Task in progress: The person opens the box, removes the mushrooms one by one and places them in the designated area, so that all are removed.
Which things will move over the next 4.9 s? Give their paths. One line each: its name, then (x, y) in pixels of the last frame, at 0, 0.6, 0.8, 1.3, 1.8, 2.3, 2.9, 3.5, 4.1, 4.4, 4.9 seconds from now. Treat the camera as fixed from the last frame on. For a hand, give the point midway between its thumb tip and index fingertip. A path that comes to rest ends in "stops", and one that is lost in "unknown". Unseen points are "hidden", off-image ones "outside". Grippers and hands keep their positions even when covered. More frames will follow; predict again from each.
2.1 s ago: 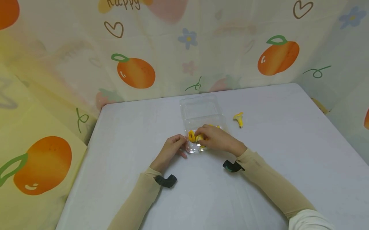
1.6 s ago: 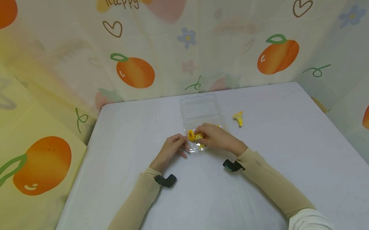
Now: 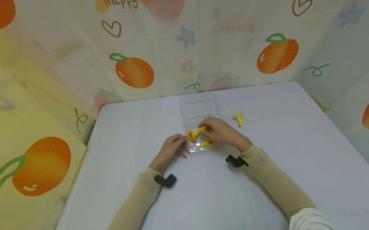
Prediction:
yellow chanterelle mushroom: (203, 130) (206, 127) (207, 127) (209, 125) (211, 122) (215, 120) (219, 117) (222, 116) (223, 117) (226, 118) (229, 117)
right hand: (197, 131) (200, 129) (201, 128) (204, 126) (206, 123) (208, 121) (213, 118) (216, 116) (217, 117) (219, 118) (223, 118)

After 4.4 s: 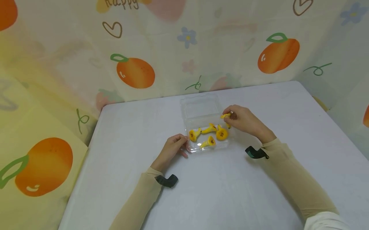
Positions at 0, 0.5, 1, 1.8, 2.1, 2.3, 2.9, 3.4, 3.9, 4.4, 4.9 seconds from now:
yellow chanterelle mushroom: (227, 118) (230, 117) (234, 117) (241, 112) (244, 111) (246, 110) (249, 109) (252, 108) (255, 109) stops
right hand: (220, 118) (224, 118) (228, 117) (235, 112) (238, 110) (239, 109) (243, 108) (245, 108) (248, 108) stops

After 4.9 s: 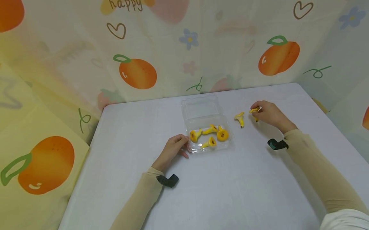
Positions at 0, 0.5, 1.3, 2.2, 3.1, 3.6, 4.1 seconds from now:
right hand: (248, 112) (247, 113) (248, 115) (249, 114) (247, 107) (238, 101) (231, 100)

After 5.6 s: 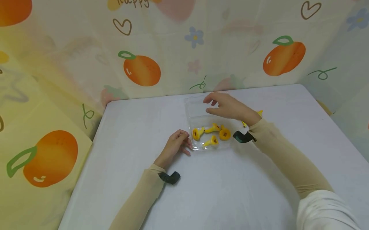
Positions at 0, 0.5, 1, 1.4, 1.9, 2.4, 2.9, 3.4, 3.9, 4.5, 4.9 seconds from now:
right hand: (202, 108) (196, 114) (194, 120) (194, 124) (193, 131) (192, 136) (193, 137) (193, 137) (192, 136) (193, 133) (194, 133)

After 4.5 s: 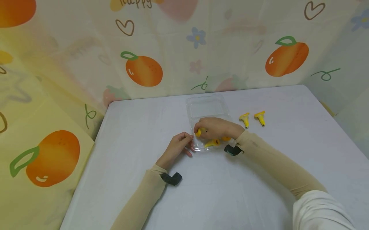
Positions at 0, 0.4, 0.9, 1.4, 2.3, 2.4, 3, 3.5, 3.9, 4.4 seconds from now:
yellow chanterelle mushroom: (200, 132) (201, 131) (203, 129) (205, 124) (213, 114) (214, 113) (220, 109) (225, 106) (229, 104) (235, 101)
right hand: (195, 134) (196, 134) (197, 130) (199, 126) (207, 116) (208, 115) (215, 112) (219, 108) (223, 106) (228, 104)

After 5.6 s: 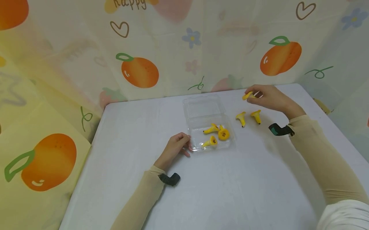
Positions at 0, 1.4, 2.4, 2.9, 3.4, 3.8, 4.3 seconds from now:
yellow chanterelle mushroom: (249, 96) (270, 94) (278, 96) (276, 100) (273, 104) (273, 107) (273, 109)
right hand: (242, 98) (263, 95) (270, 97) (269, 101) (266, 105) (267, 108) (267, 110)

